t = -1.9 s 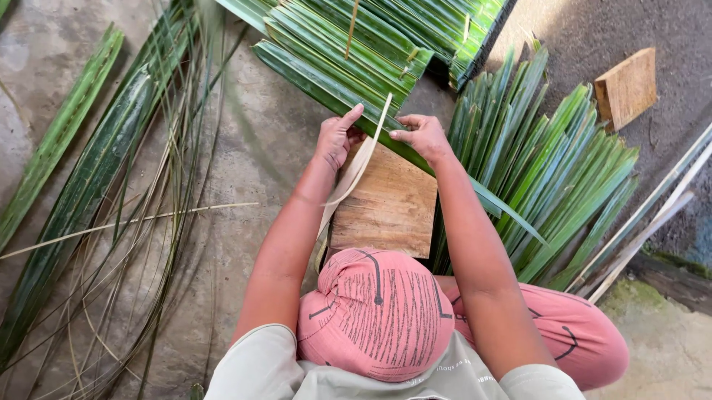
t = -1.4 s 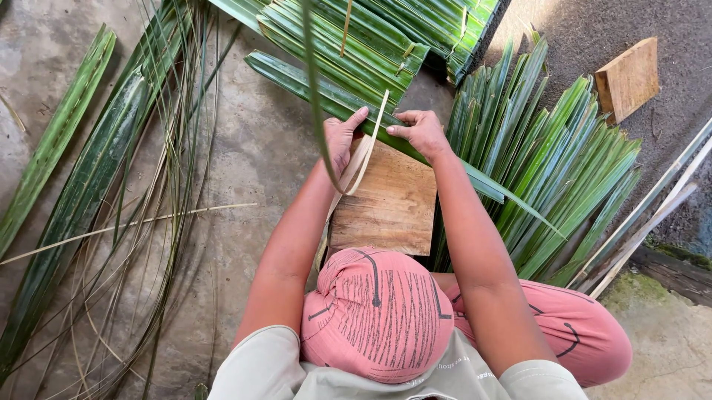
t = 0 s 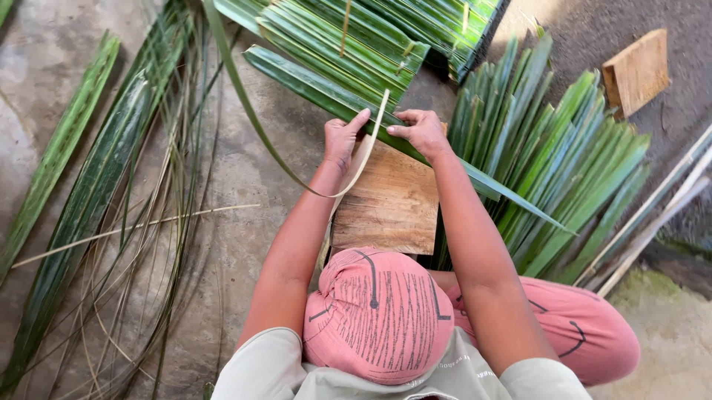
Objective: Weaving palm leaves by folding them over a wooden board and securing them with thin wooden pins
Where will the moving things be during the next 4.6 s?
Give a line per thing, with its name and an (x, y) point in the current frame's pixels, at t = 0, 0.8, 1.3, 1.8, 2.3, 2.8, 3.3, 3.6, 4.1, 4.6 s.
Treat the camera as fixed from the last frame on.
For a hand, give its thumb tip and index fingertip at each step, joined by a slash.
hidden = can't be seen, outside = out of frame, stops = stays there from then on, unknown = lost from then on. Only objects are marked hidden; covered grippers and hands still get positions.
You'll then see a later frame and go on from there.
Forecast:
long green palm leaf: (337, 102) (331, 105) (328, 100) (329, 100) (329, 104) (325, 101) (321, 94) (312, 92) stops
left hand: (367, 112)/(365, 118) (365, 113)/(361, 121) (364, 114)/(359, 120) (362, 116)/(358, 119) (360, 117)/(357, 119) (357, 118)/(355, 120) (345, 115)/(360, 112) (279, 91)/(274, 81) (334, 97)/(317, 90) (359, 111)/(352, 124)
right hand: (387, 132)/(392, 116) (382, 137)/(388, 119) (389, 138)/(393, 129) (386, 146)/(395, 132) (373, 129)/(380, 134) (373, 125)/(375, 128) (382, 129)/(384, 133) (384, 129)/(385, 133) (381, 130)/(380, 134) (374, 128)/(376, 133)

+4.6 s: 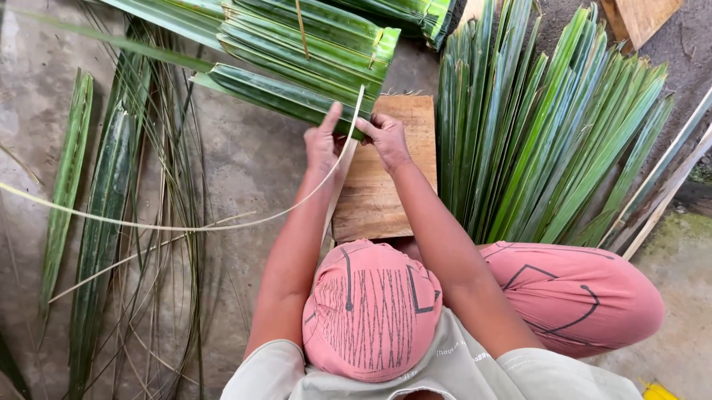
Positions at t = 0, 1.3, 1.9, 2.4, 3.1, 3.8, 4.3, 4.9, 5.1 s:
long green palm leaf: (287, 99) (286, 108) (283, 112) (281, 113) (285, 111) (287, 100) stops
left hand: (337, 106)/(334, 120) (338, 108)/(333, 114) (338, 111)/(332, 119) (337, 109)/(333, 120) (334, 107)/(328, 116) (337, 104)/(331, 109) (333, 104)/(330, 112) stops
right hand: (357, 119)/(361, 123) (357, 109)/(374, 99) (354, 109)/(370, 106) (360, 110)/(370, 111) (361, 134)/(356, 137) (362, 127)/(356, 125) (358, 129)/(358, 126) (364, 122)/(362, 104) (368, 113)/(367, 116)

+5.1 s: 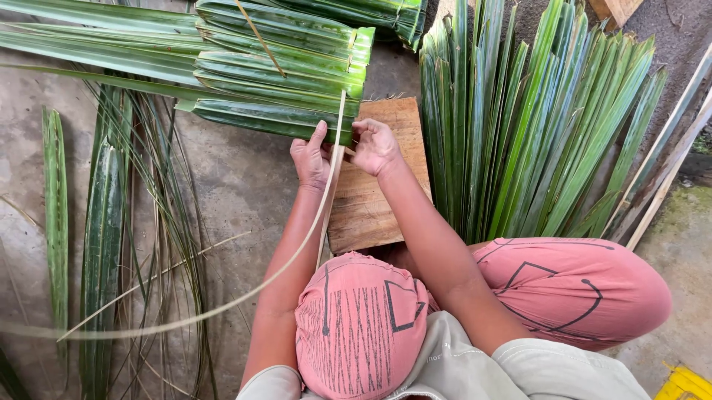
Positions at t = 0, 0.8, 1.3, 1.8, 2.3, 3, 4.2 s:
stitched palm leaf panel: (285, 63) (279, 65) (281, 70) (280, 69) (277, 68) (276, 79) (286, 70)
left hand: (322, 123)/(314, 124) (318, 125)/(310, 127) (322, 118)/(314, 125) (325, 113)/(315, 123) (323, 114)/(319, 121) (320, 116)/(318, 122) (331, 106)/(323, 105)
right hand: (357, 121)/(356, 124) (352, 103)/(349, 117) (347, 136)/(348, 135) (350, 127)/(351, 126) (345, 136)/(346, 131) (337, 101)/(337, 93) (339, 110)/(345, 100)

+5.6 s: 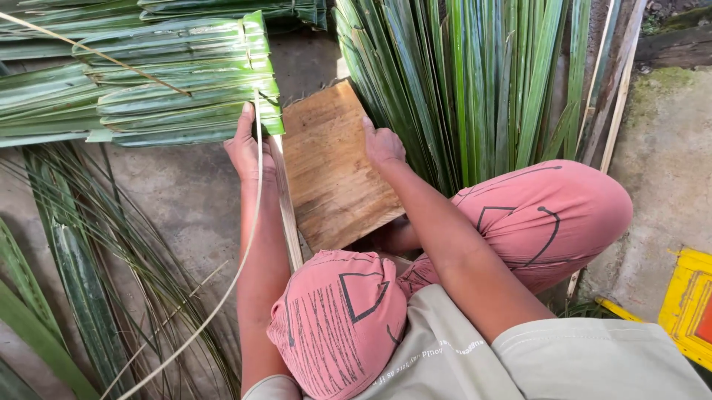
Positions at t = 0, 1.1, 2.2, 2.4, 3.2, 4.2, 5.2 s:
stitched palm leaf panel: (184, 81) (185, 103) (173, 84) (182, 90) (194, 73) (173, 95) (218, 102)
long green palm leaf: (189, 136) (187, 140) (173, 130) (185, 134) (186, 125) (183, 137) hidden
long green palm leaf: hidden hidden hidden hidden hidden (473, 66) (244, 152)
square wooden board: (336, 167) (344, 142) (341, 180) (339, 191) stops
left hand: (246, 101)/(240, 102) (238, 114)/(237, 107) (245, 103)/(247, 101) (242, 92)/(243, 105) (234, 101)/(246, 106) (211, 161)/(232, 150) (241, 147)/(246, 152)
right hand: (364, 118)/(371, 141) (306, 79)/(336, 91) (302, 135)/(302, 128) (318, 138)/(320, 132) (469, 122)/(478, 112) (524, 66)/(518, 42) (314, 145)/(324, 133)

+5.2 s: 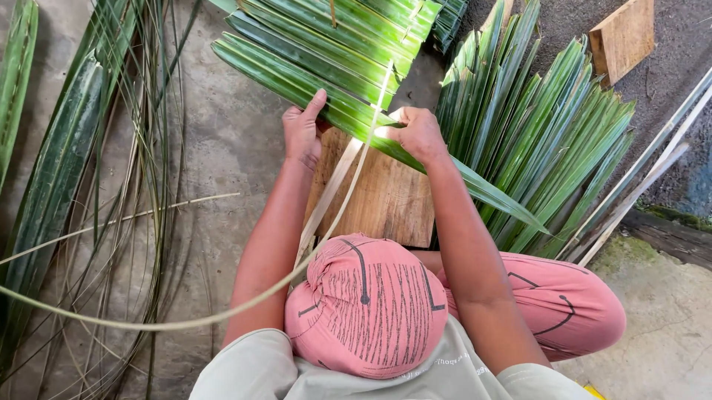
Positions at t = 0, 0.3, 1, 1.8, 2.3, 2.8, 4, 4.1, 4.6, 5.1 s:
stitched palm leaf panel: (332, 42) (333, 44) (340, 30) (337, 34) (338, 34) (341, 33) (335, 36) (335, 37) (338, 40) (338, 43)
long green palm leaf: (317, 98) (317, 100) (324, 98) (322, 98) (320, 99) (322, 100) (322, 101) (322, 102) (312, 95) (302, 93)
left hand: (322, 92)/(319, 99) (319, 91)/(317, 99) (323, 88)/(321, 95) (334, 94)/(331, 99) (363, 108)/(355, 111) (362, 110)/(353, 110) (362, 110)/(351, 111) (361, 111)/(350, 112) (363, 108)/(352, 112) (300, 103)/(318, 95)
right hand: (379, 134)/(391, 130) (381, 126)/(388, 122) (382, 125)/(388, 122) (384, 128)/(383, 123) (385, 129)/(383, 123) (386, 128)/(383, 120) (376, 137)/(385, 128) (373, 135)/(383, 127) (371, 124)/(370, 122) (368, 124)/(371, 121)

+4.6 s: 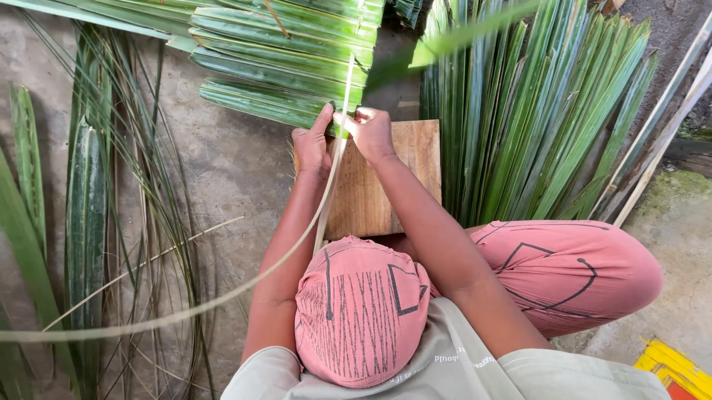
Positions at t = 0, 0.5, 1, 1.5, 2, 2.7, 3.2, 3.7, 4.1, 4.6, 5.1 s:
long green palm leaf: (278, 106) (268, 107) (263, 103) (269, 100) (273, 102) (271, 98) (268, 92) stops
left hand: (331, 104)/(324, 110) (266, 118)/(284, 105) (288, 109)/(301, 113) (320, 98)/(312, 106) (312, 94)/(310, 107) (318, 93)/(309, 105) (320, 91)/(308, 101) (323, 98)/(311, 103) (332, 99)/(321, 100) (334, 99)/(323, 99) (328, 91)/(319, 96)
right hand: (344, 118)/(343, 116) (343, 118)/(346, 114) (339, 114)/(341, 113) (347, 114)/(346, 108) (345, 136)/(346, 125) (354, 109)/(361, 99) (352, 124)/(350, 120) (358, 111)/(351, 112) (358, 108)/(352, 110) (365, 94)/(367, 93) (362, 97)/(363, 91)

